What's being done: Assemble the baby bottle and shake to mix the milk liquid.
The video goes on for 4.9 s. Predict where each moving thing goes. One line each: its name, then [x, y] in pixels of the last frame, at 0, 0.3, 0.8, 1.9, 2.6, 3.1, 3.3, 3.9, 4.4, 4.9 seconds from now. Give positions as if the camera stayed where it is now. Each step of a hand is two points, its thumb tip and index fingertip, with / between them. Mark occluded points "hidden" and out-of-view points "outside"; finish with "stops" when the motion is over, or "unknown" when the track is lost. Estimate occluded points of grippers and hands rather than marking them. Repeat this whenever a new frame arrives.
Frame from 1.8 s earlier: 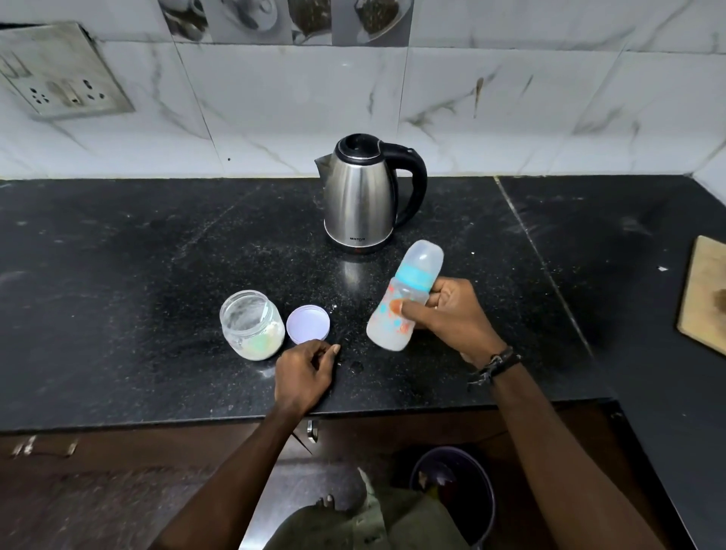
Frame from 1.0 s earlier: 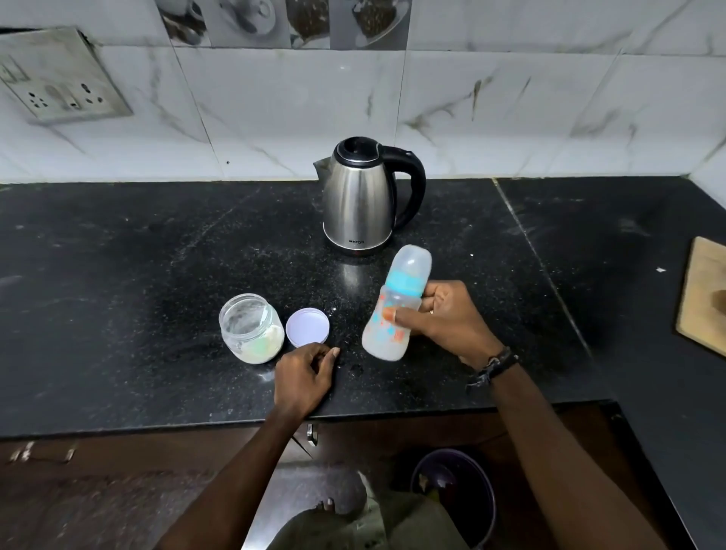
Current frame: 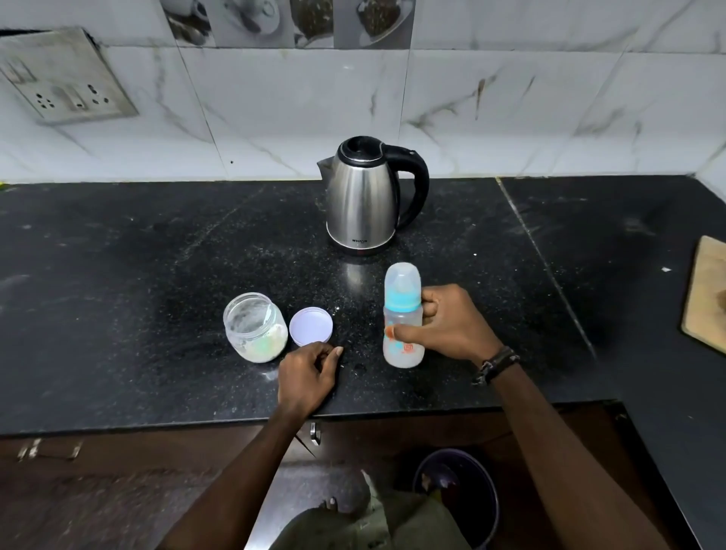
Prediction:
baby bottle with blue collar: [403, 316] [402, 318] [404, 312] [404, 310] [399, 309] [404, 306] [402, 302] [390, 263] [386, 252] [384, 253]
right hand: [390, 328]/[397, 306] [390, 330]/[395, 309] [393, 325]/[397, 304] [388, 325]/[395, 304] [394, 327]/[395, 303] [395, 323]/[397, 297] [397, 319]/[399, 292] [380, 280]/[392, 251] [379, 266]/[392, 242] [377, 270]/[390, 244]

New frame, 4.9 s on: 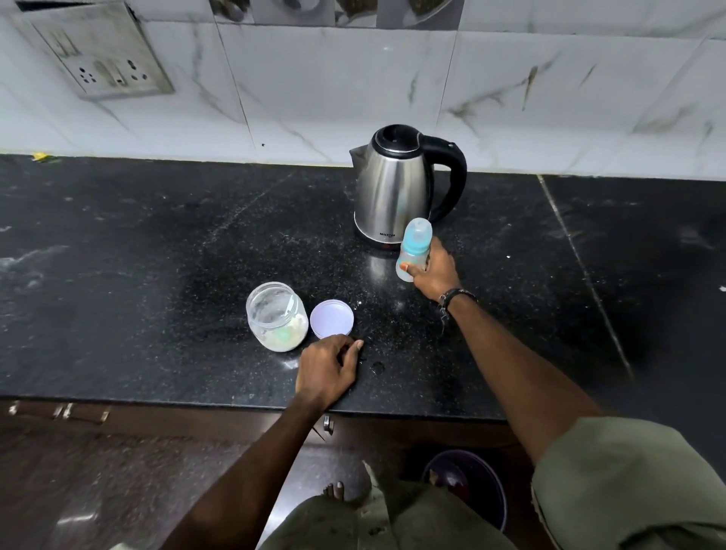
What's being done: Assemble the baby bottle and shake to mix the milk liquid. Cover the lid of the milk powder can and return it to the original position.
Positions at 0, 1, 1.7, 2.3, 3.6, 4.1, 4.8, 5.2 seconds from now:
clear milk powder jar: [277, 318] [277, 318] [277, 318] [279, 318] [350, 352] [354, 356] [353, 359] [353, 352]
round lavender jar lid: [331, 319] [331, 319] [323, 321] [356, 314] [354, 331] [358, 337] [353, 332] [357, 327]
left hand: [358, 340]/[351, 347] [338, 336]/[337, 349] [293, 350]/[236, 330] [321, 339]/[258, 306] [372, 375]/[333, 314] [373, 378]/[335, 320] [375, 378]/[339, 322] [375, 373]/[335, 316]
right hand: [403, 267]/[420, 240] [408, 299]/[410, 299] [315, 347]/[321, 304] [340, 322]/[342, 286] [349, 355]/[329, 305] [341, 303]/[391, 314] [324, 325]/[368, 318] [336, 349]/[348, 289]

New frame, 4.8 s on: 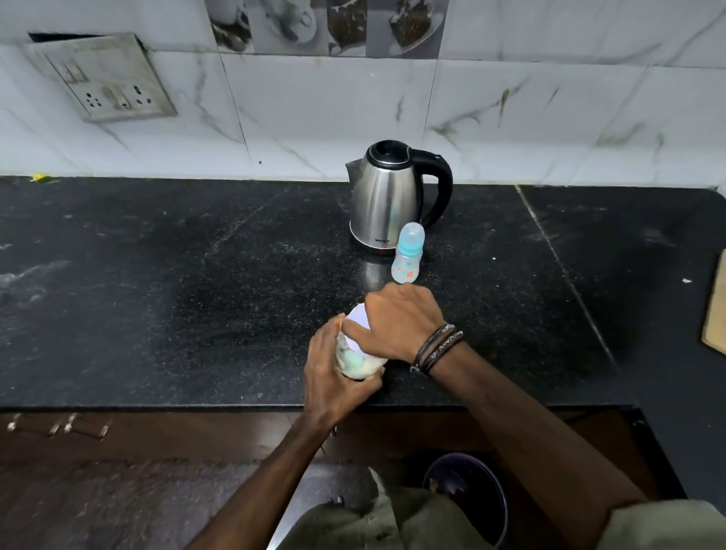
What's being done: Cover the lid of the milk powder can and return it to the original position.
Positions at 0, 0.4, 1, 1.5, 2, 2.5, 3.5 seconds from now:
clear milk powder jar: [358, 352] [358, 344] [357, 352] [356, 351] [354, 355] [347, 326] [366, 251]
round lavender jar lid: [360, 323] [364, 318] [358, 325] [359, 330] [357, 335] [350, 309] [365, 236]
left hand: [381, 368]/[344, 318] [380, 364]/[340, 313] [380, 374]/[343, 319] [377, 376]/[345, 317] [375, 386]/[344, 320] [369, 349]/[333, 300] [387, 275]/[353, 237]
right hand: [335, 315]/[373, 310] [346, 336]/[354, 284] [338, 338]/[382, 324] [347, 356]/[342, 293] [344, 355]/[368, 307] [341, 324]/[363, 282] [378, 280]/[389, 273]

